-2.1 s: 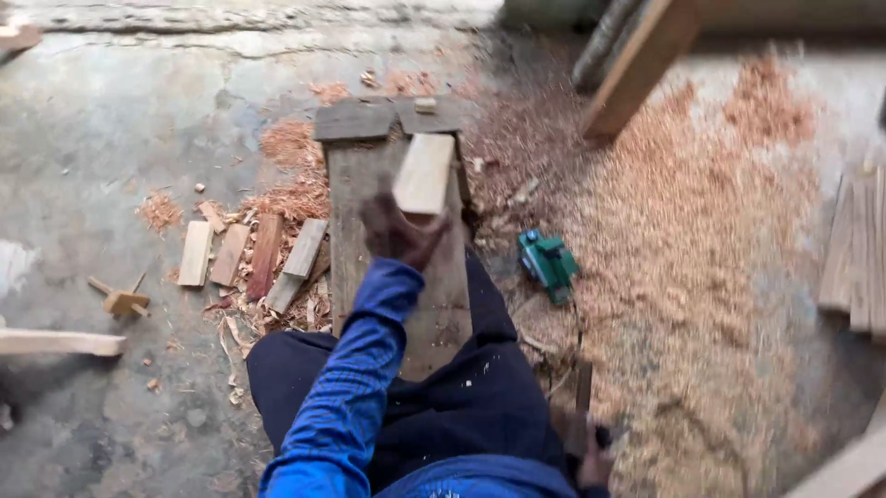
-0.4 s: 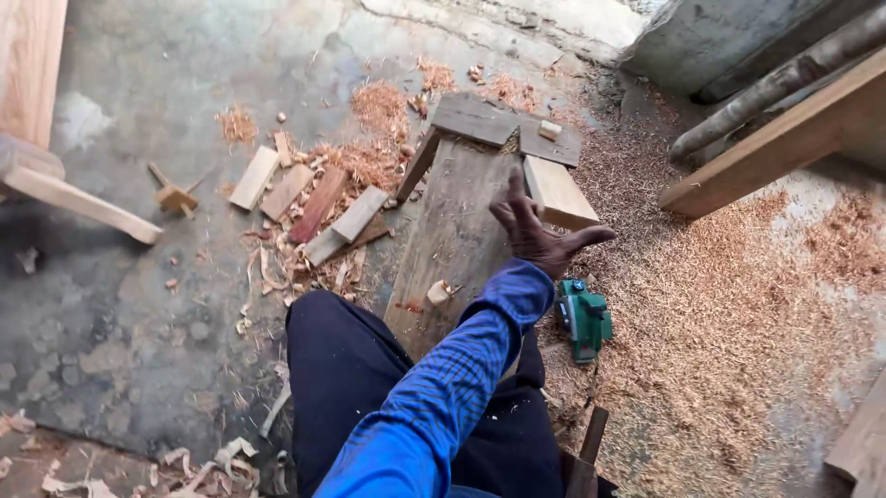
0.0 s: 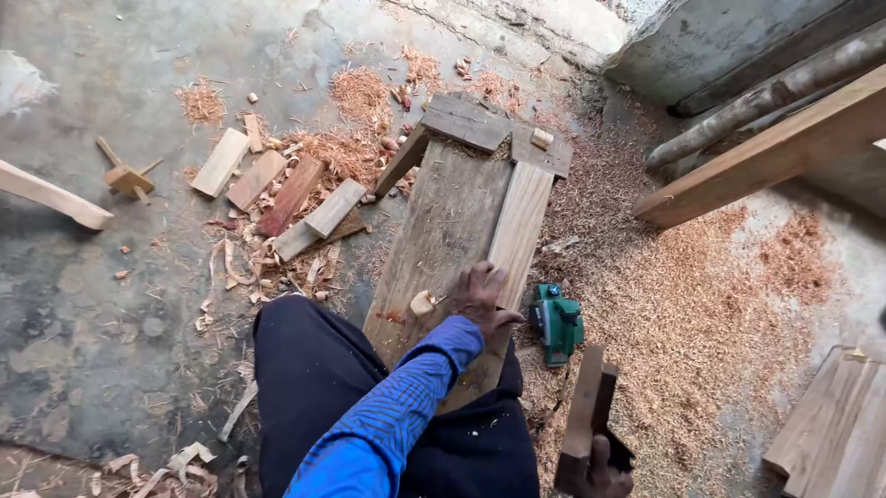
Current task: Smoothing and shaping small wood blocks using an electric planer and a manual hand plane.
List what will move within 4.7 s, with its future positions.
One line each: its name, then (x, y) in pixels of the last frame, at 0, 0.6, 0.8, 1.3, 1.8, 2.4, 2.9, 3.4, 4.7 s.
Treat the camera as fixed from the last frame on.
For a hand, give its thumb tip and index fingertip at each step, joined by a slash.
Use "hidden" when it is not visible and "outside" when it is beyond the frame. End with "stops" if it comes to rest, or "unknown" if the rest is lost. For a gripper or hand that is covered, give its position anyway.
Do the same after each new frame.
pale rectangular wood block: (516, 238) (532, 190) stops
dark wooden hand plane: (587, 422) (500, 259) (510, 223) (527, 134) (533, 129) (518, 212) (533, 172) (529, 154) (527, 224)
left hand: (524, 322)/(505, 268) (492, 342)/(477, 252) (494, 276)/(490, 207) (518, 199)/(505, 129) (512, 194)/(521, 123) (499, 261)/(497, 197) (507, 233)/(509, 174) (509, 214)/(504, 174) (507, 284)/(503, 225)
right hand: (587, 468)/(597, 451) (486, 302)/(501, 266) (501, 259)/(512, 228) (514, 185)/(527, 151) (517, 182)/(544, 124) (516, 245)/(519, 226) (521, 219)/(531, 185) (514, 203)/(524, 178) (516, 269)/(525, 242)

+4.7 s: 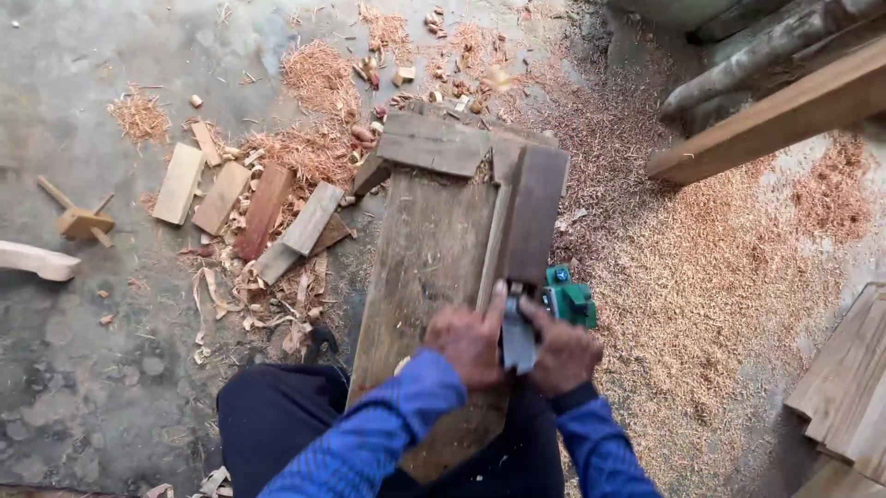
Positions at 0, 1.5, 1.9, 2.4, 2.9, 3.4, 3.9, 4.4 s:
dark wooden hand plane: (523, 279) (526, 162) (502, 350) (525, 145) (498, 364) (520, 227) (529, 229) (528, 116)
left hand: (501, 358)/(494, 285) (509, 232)/(503, 160) (480, 428)/(472, 349) (502, 226)/(500, 162) (474, 424)/(478, 358) (497, 304)/(493, 239) (508, 321)/(503, 224) (507, 241)/(505, 150)
right hand: (511, 337)/(522, 302) (517, 217)/(528, 179) (494, 405)/(502, 363) (515, 205)/(526, 175) (508, 405)/(504, 370) (507, 285)/(520, 247) (512, 292)/(526, 250) (525, 225)/(528, 193)

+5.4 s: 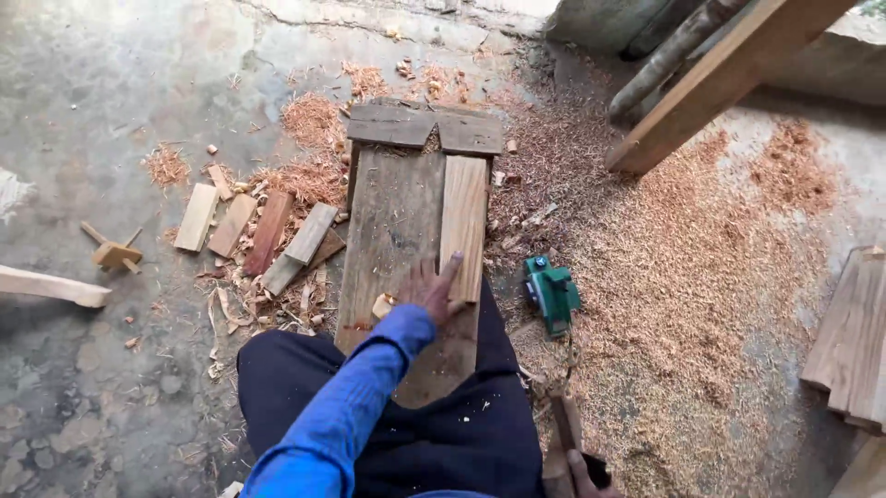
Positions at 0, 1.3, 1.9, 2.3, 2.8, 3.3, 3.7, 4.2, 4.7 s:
pale rectangular wood block: (462, 228) (471, 228) (454, 193) stops
dark wooden hand plane: (568, 459) (558, 408) (472, 298) (473, 140) (488, 189) (476, 184) (473, 139) (472, 320) (465, 98)
left hand: (464, 306)/(459, 254) (458, 297)/(451, 264) (459, 361)/(447, 301) (475, 201)/(455, 132) (479, 247)/(468, 192) (473, 239)/(456, 185) (482, 203)/(455, 139) (461, 383)/(447, 321) (466, 166)/(452, 115)
right hand: (574, 451)/(571, 454) (542, 447)/(565, 419) (468, 351)/(477, 310) (468, 185)/(474, 159) (485, 236)/(491, 205) (484, 232)/(493, 220) (471, 186)/(477, 153) (470, 363)/(476, 335) (468, 148)/(480, 101)

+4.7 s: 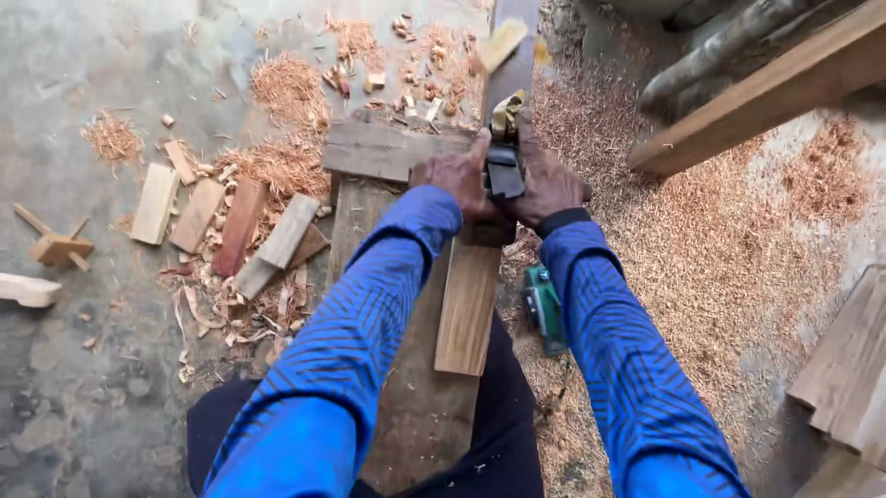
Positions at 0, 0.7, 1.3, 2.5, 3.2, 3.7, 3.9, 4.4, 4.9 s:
pale rectangular wood block: (472, 277) (472, 277) (472, 277) (473, 292) (444, 281) (376, 400) (370, 409) (370, 373) (458, 291)
dark wooden hand plane: (503, 118) (489, 270) (572, 343) outside outside outside outside outside (498, 489)
left hand: (491, 207)/(482, 135) (465, 335)/(467, 270) (468, 383)/(404, 318) (444, 319)/(440, 276) (413, 311)/(400, 304) (284, 432)/(289, 408) (281, 446)/(295, 415) (307, 426)/(300, 408) (452, 317)/(449, 298)
right hand: (497, 183)/(522, 124) (496, 321)/(514, 282) (559, 369)/(575, 356) outside outside outside outside outside outside/(503, 485)

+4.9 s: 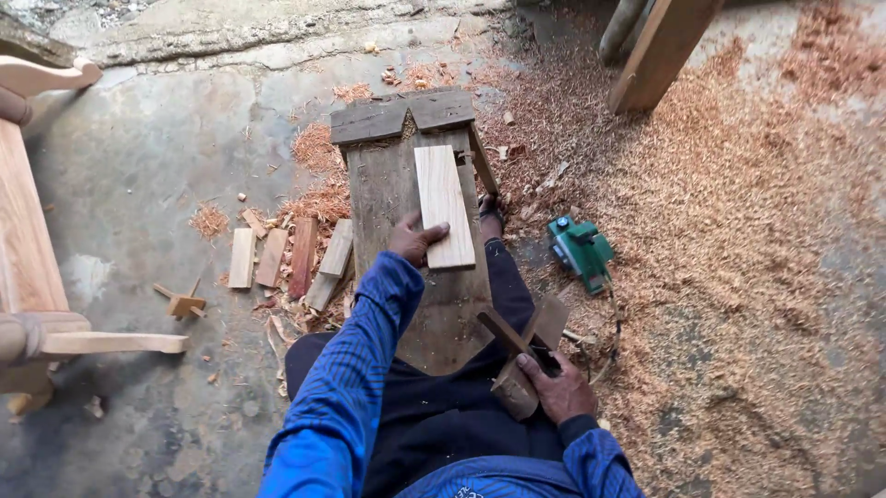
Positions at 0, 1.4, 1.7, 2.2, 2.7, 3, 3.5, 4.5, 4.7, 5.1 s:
pale rectangular wood block: (444, 206) (422, 191) (382, 154) stops
dark wooden hand plane: (532, 356) (509, 300) (456, 236) (453, 238) (435, 142) (424, 96) (452, 230) (450, 217) (458, 255) (428, 109)
left hand: (446, 226)/(444, 220) (436, 264)/(421, 229) (440, 264)/(416, 226) (453, 301)/(431, 247) (450, 206)/(414, 152) (439, 153)/(406, 106) (454, 289)/(433, 241) (447, 278)/(429, 229) (452, 302)/(436, 255) (441, 156)/(420, 119)
right hand: (521, 360)/(540, 360) (504, 345)/(527, 309) (456, 293)/(469, 250) (469, 279)/(462, 253) (431, 199)/(443, 157) (429, 146)/(436, 109) (461, 272)/(459, 246) (460, 261)/(456, 233) (464, 289)/(465, 260) (433, 151)/(434, 118)

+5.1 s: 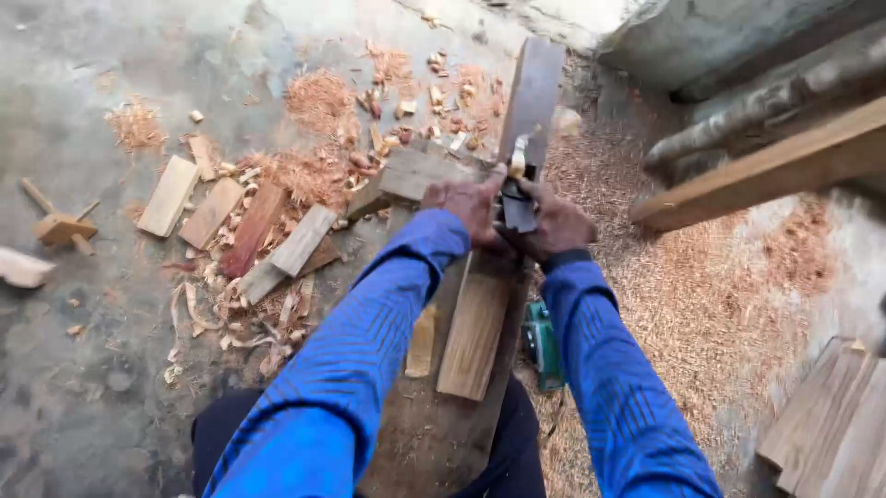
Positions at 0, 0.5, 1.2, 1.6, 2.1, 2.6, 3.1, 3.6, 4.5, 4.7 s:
pale rectangular wood block: (482, 302) (482, 302) (482, 302) (482, 302) (482, 302) (482, 302) (482, 302) (482, 302) (482, 302) (485, 394)
dark wooden hand plane: (522, 163) (470, 398) (514, 169) (469, 350) (500, 157) (447, 348) (509, 170) (508, 241) (506, 457) (503, 471)
left hand: (513, 242)/(506, 171) (444, 483)/(446, 404) (481, 234)/(492, 172) (449, 422)/(441, 342) (494, 229)/(481, 151) (424, 425)/(423, 351) (489, 242)/(485, 173) (497, 341)/(476, 234) (487, 431)/(447, 360) (482, 394)/(439, 337)
right hand: (499, 213)/(520, 172) (434, 467)/(467, 405) (495, 226)/(515, 171) (446, 414)/(466, 373) (494, 211)/(508, 186) (438, 400)/(465, 356) (483, 233)/(518, 202) (493, 301)/(531, 253) (485, 489)/(527, 467) outside/(524, 482)

